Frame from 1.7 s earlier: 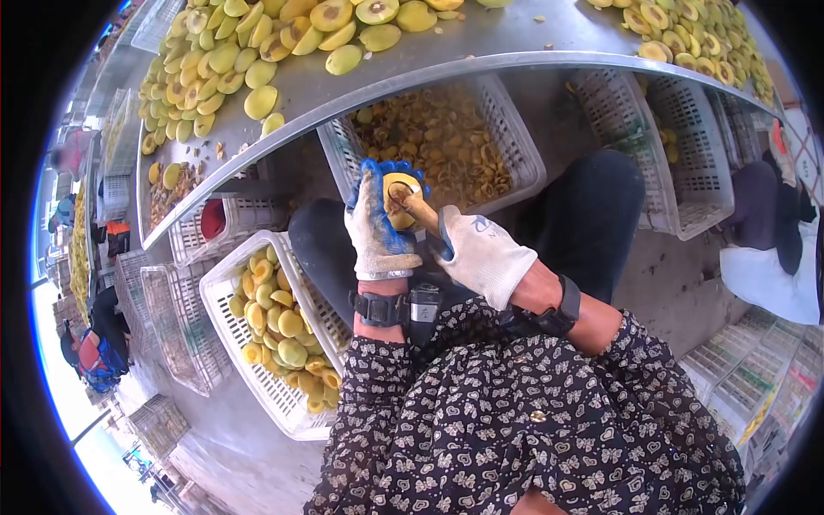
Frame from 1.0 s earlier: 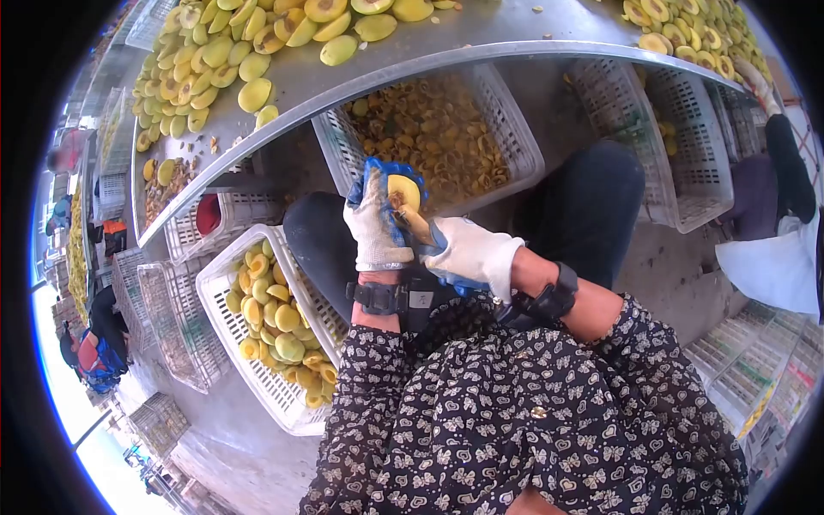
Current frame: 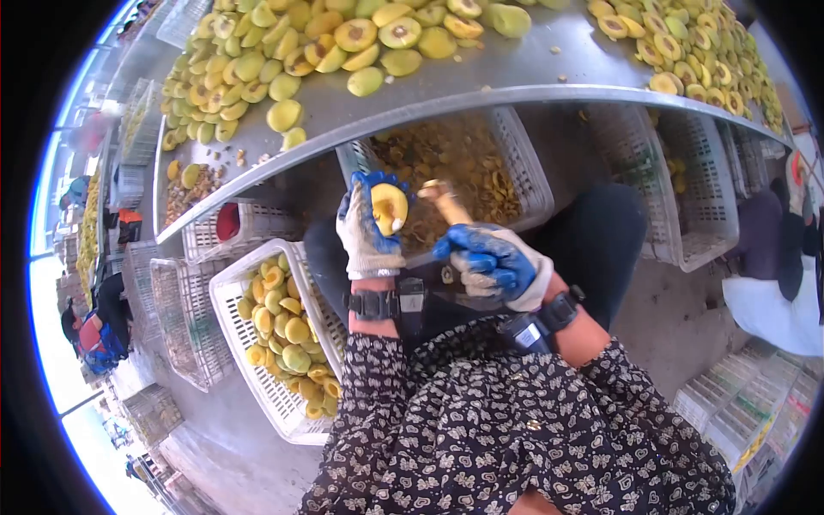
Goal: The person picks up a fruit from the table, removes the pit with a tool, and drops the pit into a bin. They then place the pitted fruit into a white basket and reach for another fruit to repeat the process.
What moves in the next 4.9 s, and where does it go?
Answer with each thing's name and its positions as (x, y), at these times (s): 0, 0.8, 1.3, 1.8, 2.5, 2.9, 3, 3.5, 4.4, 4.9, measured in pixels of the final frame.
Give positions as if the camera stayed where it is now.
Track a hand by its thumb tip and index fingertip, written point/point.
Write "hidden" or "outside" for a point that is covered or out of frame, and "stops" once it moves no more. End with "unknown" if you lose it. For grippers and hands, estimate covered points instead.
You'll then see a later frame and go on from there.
wooden-handled pitting tool: (449, 209) (478, 213) (449, 181) (412, 225) (439, 262) (436, 260) (437, 267) (441, 240) (477, 227) (477, 223)
yellow-green fruit half: (285, 115) (281, 106) (290, 149) (383, 209) (428, 235) (419, 240) (425, 242) (414, 210) hidden hidden
left hand: (358, 179)/(376, 178) (290, 115)/(268, 99) (260, 149)/(291, 124) (346, 191)/(389, 172) (416, 183)/(435, 202) (396, 191)/(426, 197) (410, 198)/(431, 206) (387, 176)/(402, 176) (338, 93)/(321, 82) (333, 72)/(330, 67)
right hand: (462, 235)/(447, 255) (479, 234)/(488, 229) (452, 218)/(460, 206) (430, 257)/(443, 247) (439, 295)/(446, 301) (447, 284)/(446, 292) (445, 289)/(446, 298) (463, 256)/(449, 279) (488, 249)/(479, 220) (482, 246)/(481, 233)

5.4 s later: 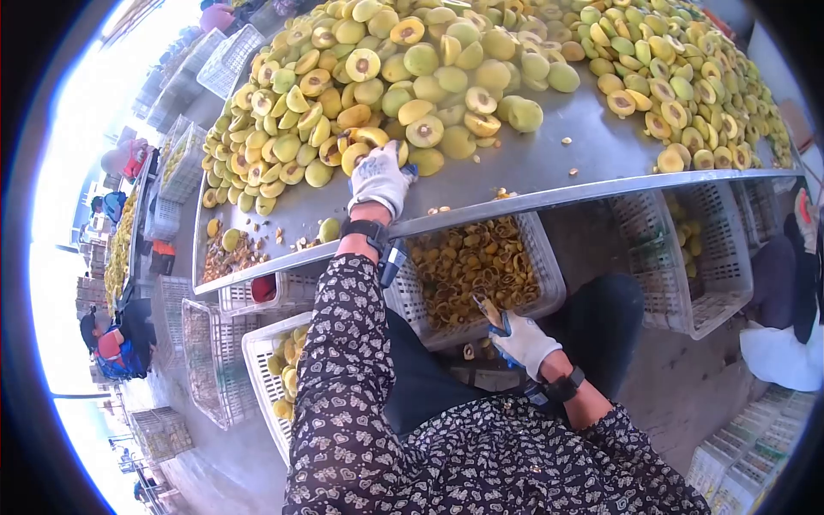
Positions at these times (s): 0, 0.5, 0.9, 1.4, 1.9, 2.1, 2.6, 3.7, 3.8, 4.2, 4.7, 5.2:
wooden-handled pitting tool: (491, 312) (509, 240) (461, 298) (458, 322) (460, 339) (465, 331) (493, 305) (499, 290) (494, 290) (449, 324) (453, 341) (452, 362)
yellow-green fruit half: (397, 153) (435, 239) (429, 292) (434, 307) (452, 309) (457, 303) hidden hidden hidden hidden hidden hidden
yellow-green fruit half: hidden (357, 164) (357, 164) (357, 164) (357, 164) (357, 164) (357, 164) (357, 219) (370, 247) (419, 309) (443, 325) (446, 340)
left hand: (413, 168)/(393, 146) (422, 246)/(428, 226) (401, 270)/(435, 258) (413, 288)/(435, 265) (434, 283)/(456, 283) (439, 274)/(463, 277) (301, 360)/(292, 359) (336, 208)/(367, 196) (348, 231)/(373, 217) (379, 284)/(417, 271) (417, 287)/(443, 299) (441, 297)/(453, 307)
right hand: (492, 333)/(500, 331) (494, 271)/(492, 269) (458, 324)/(465, 303) (466, 357)/(479, 342) (457, 362)/(461, 369) (478, 350)/(469, 368) (492, 323)/(501, 325) (491, 310)/(495, 316) (486, 310)/(491, 314) (459, 357)/(473, 335) (468, 367)/(473, 356) (449, 385)/(457, 389)

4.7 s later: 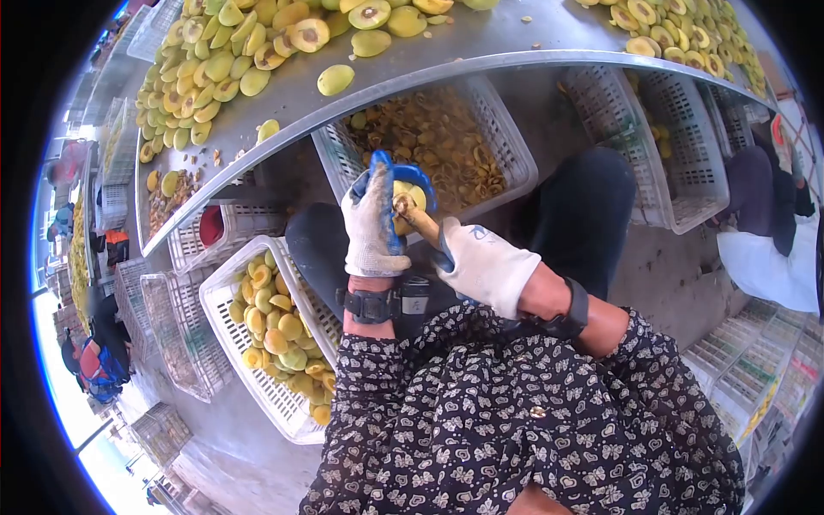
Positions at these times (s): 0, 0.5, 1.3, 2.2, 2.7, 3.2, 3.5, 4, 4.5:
wooden-handled pitting tool: (421, 221) (423, 247) (458, 187) (468, 196) (486, 196) (396, 167) (397, 185) (415, 190) (421, 210)
yellow-green fruit half: (407, 203) (413, 222) (321, 219) hidden hidden hidden hidden hidden hidden
yellow-green fruit half: (309, 35) (309, 35) (309, 35) (319, 33) (296, 58) (349, 155) (371, 174) (396, 172) (409, 181)
left hand: (371, 161)/(403, 175) (400, 170)/(416, 183) (299, 206)/(287, 185) (314, 38)/(317, 15) (290, 44)/(298, 40) (310, 143)/(337, 119) (329, 155)/(356, 132) (357, 140)/(384, 138) (384, 144)/(407, 154)
right hand: (442, 250)/(447, 238) (423, 277)/(434, 281) (467, 214)/(476, 209) (486, 215)/(486, 205) (487, 216)/(482, 187) (412, 209)/(424, 178) (413, 234)/(428, 209) (444, 225)/(447, 217) (418, 245)/(427, 252)

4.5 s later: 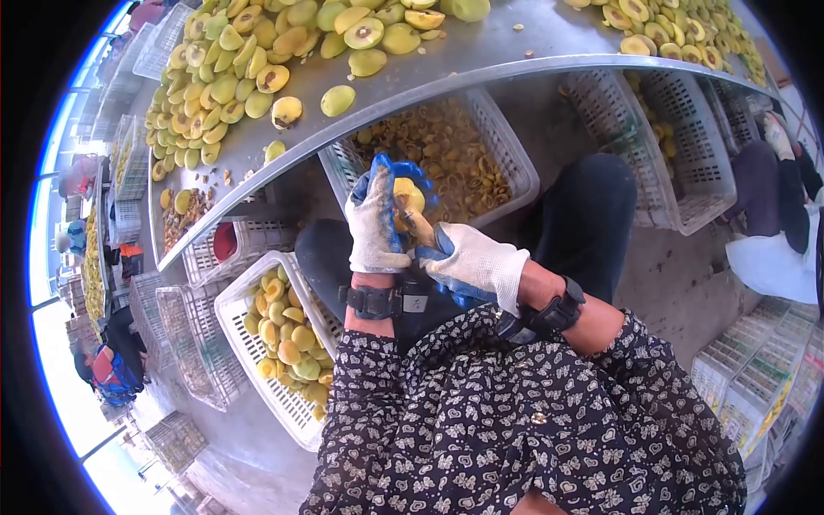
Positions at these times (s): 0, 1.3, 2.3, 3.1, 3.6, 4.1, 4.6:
wooden-handled pitting tool: (418, 225) (417, 210) (456, 190) (392, 203) (402, 218) (414, 212) (403, 199)
yellow fruit half with dark pit: (286, 112) (286, 112) (285, 102) (347, 191) (377, 207) (383, 212) (411, 237)
left hand: (381, 163)/(405, 171) (388, 155)/(407, 166) (297, 108)/(268, 95) (306, 183)/(341, 150) (341, 183)/(367, 173) (350, 186)/(379, 179) (380, 204)/(405, 190)
right hand: (417, 259)/(426, 265) (437, 224)/(428, 244) (457, 210)/(465, 218) (405, 235)/(420, 218) (424, 249)/(431, 239) (412, 250)/(426, 238) (414, 220)/(423, 204)

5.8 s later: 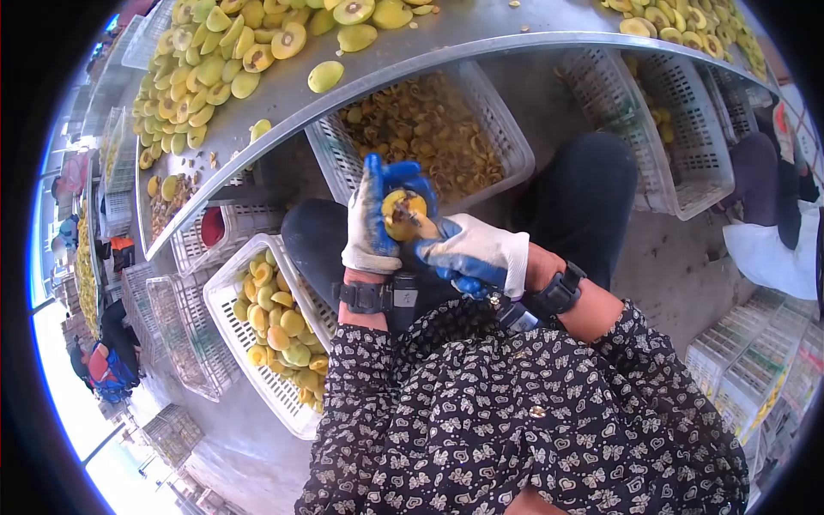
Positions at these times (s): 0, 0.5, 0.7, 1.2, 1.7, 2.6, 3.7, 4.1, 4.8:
wooden-handled pitting tool: (425, 227) (420, 228) (411, 232) (411, 232) (423, 188) (463, 191) (464, 183) (453, 183) (456, 178)
yellow fruit half with dark pit: (403, 214) (414, 207) (408, 211) (409, 213) (320, 201) hidden hidden hidden hidden
yellow-green fruit half: (288, 40) (288, 40) (288, 40) (288, 40) (288, 40) (288, 40) (288, 40) (288, 40) (269, 75)
left hand: (375, 161)/(414, 174) (417, 171)/(424, 178) (411, 172)/(417, 178) (409, 174)/(422, 183) (276, 174)/(305, 161) (299, 78)/(282, 71) (231, 263)/(225, 254) (244, 72)/(228, 68) (272, 61)/(276, 65)
right hand: (418, 253)/(427, 263) (414, 256)/(425, 264) (412, 257)/(417, 259) (422, 241)/(424, 253) (429, 219)/(427, 231) (473, 208)/(472, 197) (467, 198)/(475, 192) (454, 194)/(465, 195) (455, 196)/(467, 195)

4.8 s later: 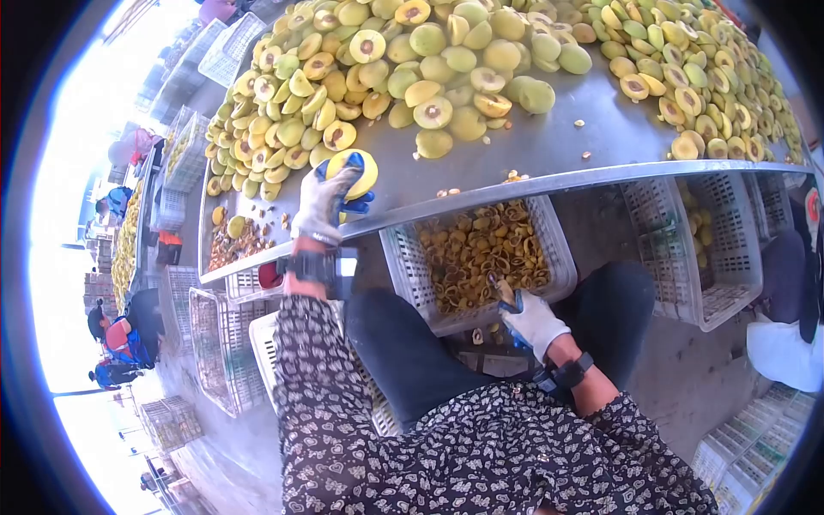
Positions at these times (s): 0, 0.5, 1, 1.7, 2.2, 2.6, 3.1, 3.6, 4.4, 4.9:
wooden-handled pitting tool: (505, 292) (470, 291) (461, 304) (468, 336) (462, 339) (473, 326) (505, 297) (506, 292) (484, 286) (472, 308)
yellow-green fruit half: (353, 173) (419, 282) (445, 295) (459, 309) (461, 320) (437, 286) hidden hidden hidden hidden
yellow-green fruit half: (433, 112) (433, 112) (433, 112) (433, 112) (433, 112) (433, 112) (433, 112) (436, 106) (432, 264) (450, 296)
left hand: (357, 162)/(358, 162) (421, 279)/(418, 253) (429, 277)/(441, 258) (452, 274)/(467, 282) (461, 290)/(471, 295) (415, 255)/(445, 256) (294, 372)/(282, 375) (448, 113)/(414, 79) (395, 249)/(424, 238) (429, 278)/(447, 256)
right hand: (501, 309)/(512, 308) (467, 322)/(483, 318) (467, 337)/(479, 323) (462, 360)/(464, 364) (470, 357)/(460, 373) (487, 342)/(477, 363) (514, 314)/(519, 309) (510, 307)/(513, 300) (479, 317)/(490, 314) (470, 344)/(485, 329)

